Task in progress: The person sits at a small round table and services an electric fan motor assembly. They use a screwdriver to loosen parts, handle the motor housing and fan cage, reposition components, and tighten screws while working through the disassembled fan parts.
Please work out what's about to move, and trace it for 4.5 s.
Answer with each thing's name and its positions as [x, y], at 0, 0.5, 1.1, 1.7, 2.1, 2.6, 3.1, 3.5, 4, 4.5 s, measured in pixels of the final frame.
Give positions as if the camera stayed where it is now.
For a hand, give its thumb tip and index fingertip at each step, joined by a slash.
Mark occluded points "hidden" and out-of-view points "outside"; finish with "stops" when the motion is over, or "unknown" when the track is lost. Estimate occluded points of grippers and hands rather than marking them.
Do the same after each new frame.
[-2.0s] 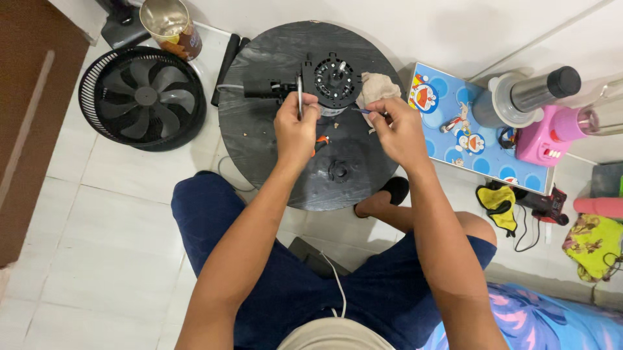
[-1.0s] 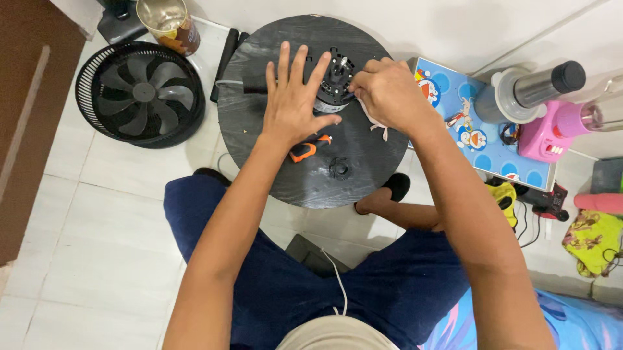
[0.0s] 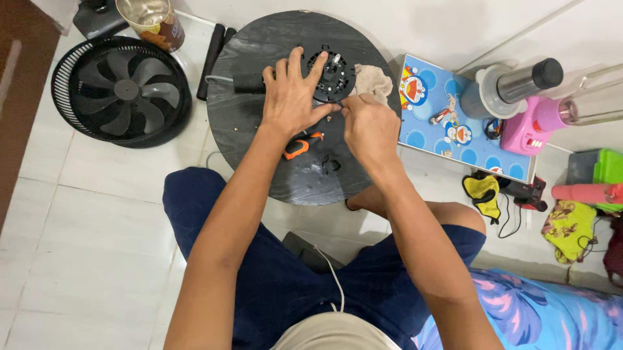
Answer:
black fan motor assembly: [324, 78] [321, 79] [313, 79] stops
left hand: [334, 109]/[322, 52] [324, 108]/[318, 57] [322, 107]/[307, 59] [313, 110]/[295, 59] [274, 108]/[266, 78] [288, 143]/[287, 138] [288, 136]/[287, 132] [292, 124]/[293, 116] [271, 101]/[275, 93] [292, 106]/[303, 78]
right hand: [345, 110]/[345, 106] [344, 108]/[344, 102] [342, 103]/[341, 96] [338, 106]/[338, 99] [335, 103]/[337, 91] [337, 107]/[342, 91] [341, 106]/[346, 90] [341, 107]/[347, 89] [363, 121]/[361, 122] [269, 120]/[271, 113]

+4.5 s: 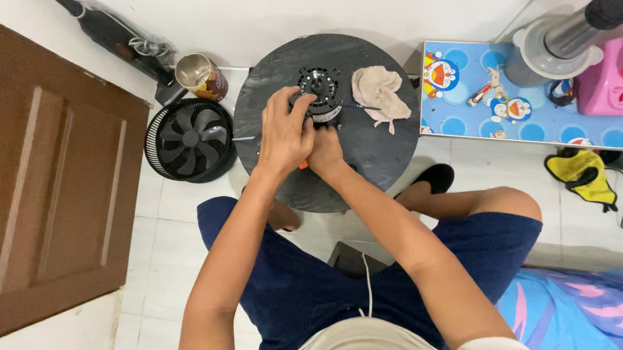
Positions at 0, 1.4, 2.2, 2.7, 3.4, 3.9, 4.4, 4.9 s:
black fan motor assembly: [315, 93] [316, 95] [321, 96] [314, 90] [319, 93] [330, 96] [332, 95] [328, 100]
thin blue screwdriver: [358, 106] [358, 106] [358, 106] [358, 106] [358, 106] [366, 111] [368, 108] [379, 97]
slim silver metal wrench: hidden [399, 117] [346, 119] [341, 110] [340, 118] [352, 119] [365, 114] [383, 107]
left hand: [308, 123]/[311, 96] [323, 128]/[321, 81] [334, 128]/[311, 56] [333, 117]/[305, 55] [332, 123]/[314, 65] [341, 123]/[326, 73] [343, 122]/[326, 75] [323, 132]/[330, 86]
right hand: [302, 139]/[303, 132] [401, 120]/[392, 116] [350, 127]/[350, 122] [345, 121]/[347, 118] [343, 121]/[346, 120] [352, 124]/[353, 120] [352, 119]/[358, 105] [372, 102]/[369, 102]

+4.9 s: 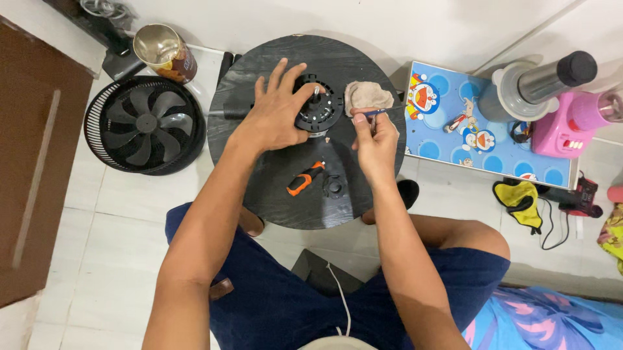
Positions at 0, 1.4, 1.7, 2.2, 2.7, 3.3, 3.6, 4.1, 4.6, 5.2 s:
black fan motor assembly: [313, 106] [299, 102] stops
thin blue screwdriver: [370, 114] [336, 107] [337, 98] [339, 81] [338, 82] [331, 107] [333, 107] [338, 106] [335, 98] [334, 99]
slim silver metal wrench: [374, 125] [345, 112] [348, 111] [345, 122] [329, 136] [365, 104] [355, 114] [357, 108] [357, 110] [352, 118]
left hand: [303, 138]/[317, 91] [318, 133]/[331, 91] [318, 136]/[338, 98] [318, 137]/[340, 95] [316, 138]/[338, 95] [318, 135]/[333, 99] [322, 132]/[338, 90] [323, 128]/[334, 96] [323, 130]/[333, 109] [323, 130]/[333, 113]
right hand: [358, 115]/[355, 114] [325, 108]/[335, 111] [326, 112]/[331, 113] [352, 121]/[334, 111] [330, 141]/[327, 136] [343, 93]/[344, 97] [341, 104]/[342, 103] [342, 85]/[338, 94] [337, 85]/[334, 95] [336, 94]/[337, 91]

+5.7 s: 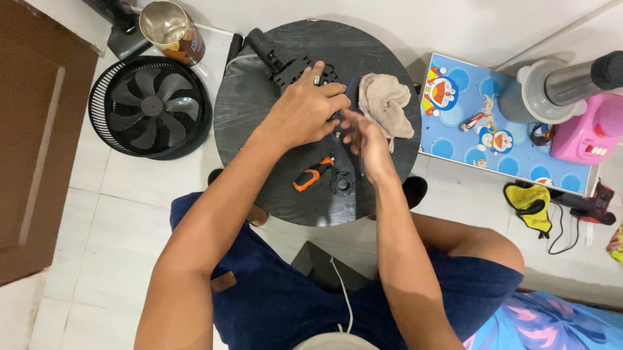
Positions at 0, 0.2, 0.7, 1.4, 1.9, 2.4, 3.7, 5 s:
thin blue screwdriver: [349, 85] [347, 83] [339, 77] [332, 77] [351, 92] [376, 85] [355, 77] [345, 68]
slim silver metal wrench: [359, 151] [341, 123] [334, 122] [334, 121] [357, 127] [398, 102] [362, 85] [361, 74]
left hand: [333, 122]/[343, 103] [331, 119]/[341, 99] [326, 117]/[336, 93] [322, 117]/[331, 92] [324, 128]/[336, 107] [329, 133]/[309, 48] [331, 130]/[345, 62] [317, 137]/[337, 99]
right hand: [362, 119]/[344, 109] [344, 128]/[339, 119] [336, 125]/[333, 120] [339, 124]/[332, 117] [348, 97]/[341, 96] [379, 80]/[379, 78] [345, 89]/[351, 83] [337, 81]/[338, 73]

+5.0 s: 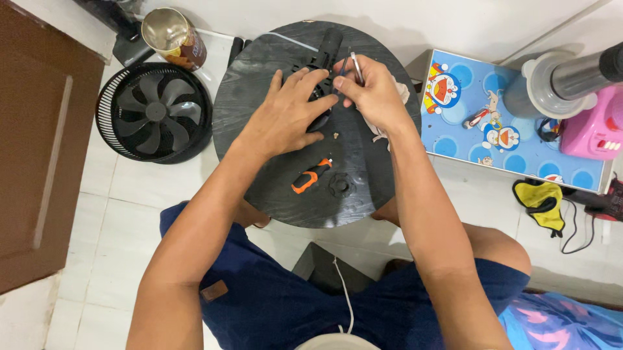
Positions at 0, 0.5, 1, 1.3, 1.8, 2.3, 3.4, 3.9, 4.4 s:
black fan motor assembly: [311, 93] [311, 94] [310, 95] [309, 95] [305, 98] [307, 96] [299, 94] stops
thin blue screwdriver: [344, 68] [346, 73] [337, 71] [336, 71] [328, 80] [328, 76] [320, 67] stops
slim silver metal wrench: [359, 74] [363, 81] [357, 75] [360, 75] [335, 122] [334, 125] [323, 117] stops
left hand: [316, 138]/[336, 99] [317, 136]/[335, 105] [316, 138]/[331, 99] [318, 137]/[331, 99] [315, 137]/[325, 99] [316, 134]/[327, 98] [300, 96]/[307, 89] [306, 75]/[304, 72] [317, 81]/[309, 77]
right hand: [336, 82]/[337, 74] [338, 84]/[341, 78] [331, 80]/[332, 71] [333, 81]/[334, 66] [339, 124]/[331, 122] [337, 124]/[332, 124] [326, 123]/[323, 119] [320, 118]/[318, 112] [324, 117]/[322, 111]

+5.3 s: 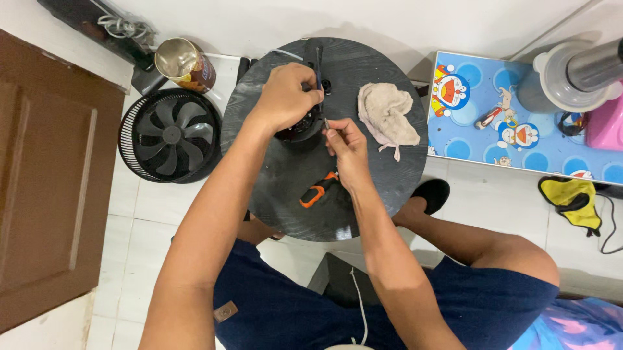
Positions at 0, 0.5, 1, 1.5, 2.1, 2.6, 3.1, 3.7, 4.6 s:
black fan motor assembly: [299, 112] [293, 110] [293, 113] [286, 117] [281, 122] [281, 123] [283, 123] [284, 124] [277, 129]
thin blue screwdriver: [319, 80] [316, 80] [313, 79] [307, 84] [301, 91] [301, 97] [306, 99] [309, 98] [300, 99]
slim silver metal wrench: [328, 127] [321, 128] [321, 128] [315, 132] [310, 139] stops
left hand: [322, 94]/[312, 92] [316, 100]/[309, 95] [314, 100]/[308, 94] [306, 108]/[306, 100] [300, 118]/[294, 115] [299, 124]/[292, 122] [303, 123]/[300, 116] [305, 123]/[303, 115] [294, 124]/[293, 116]
right hand: [328, 130]/[327, 127] [322, 131]/[320, 129] [322, 130]/[321, 128] [315, 136]/[315, 134] [314, 143]/[311, 140] [313, 142]/[311, 140] [311, 142]/[311, 141] [312, 143]/[310, 141] [305, 145]/[306, 143]

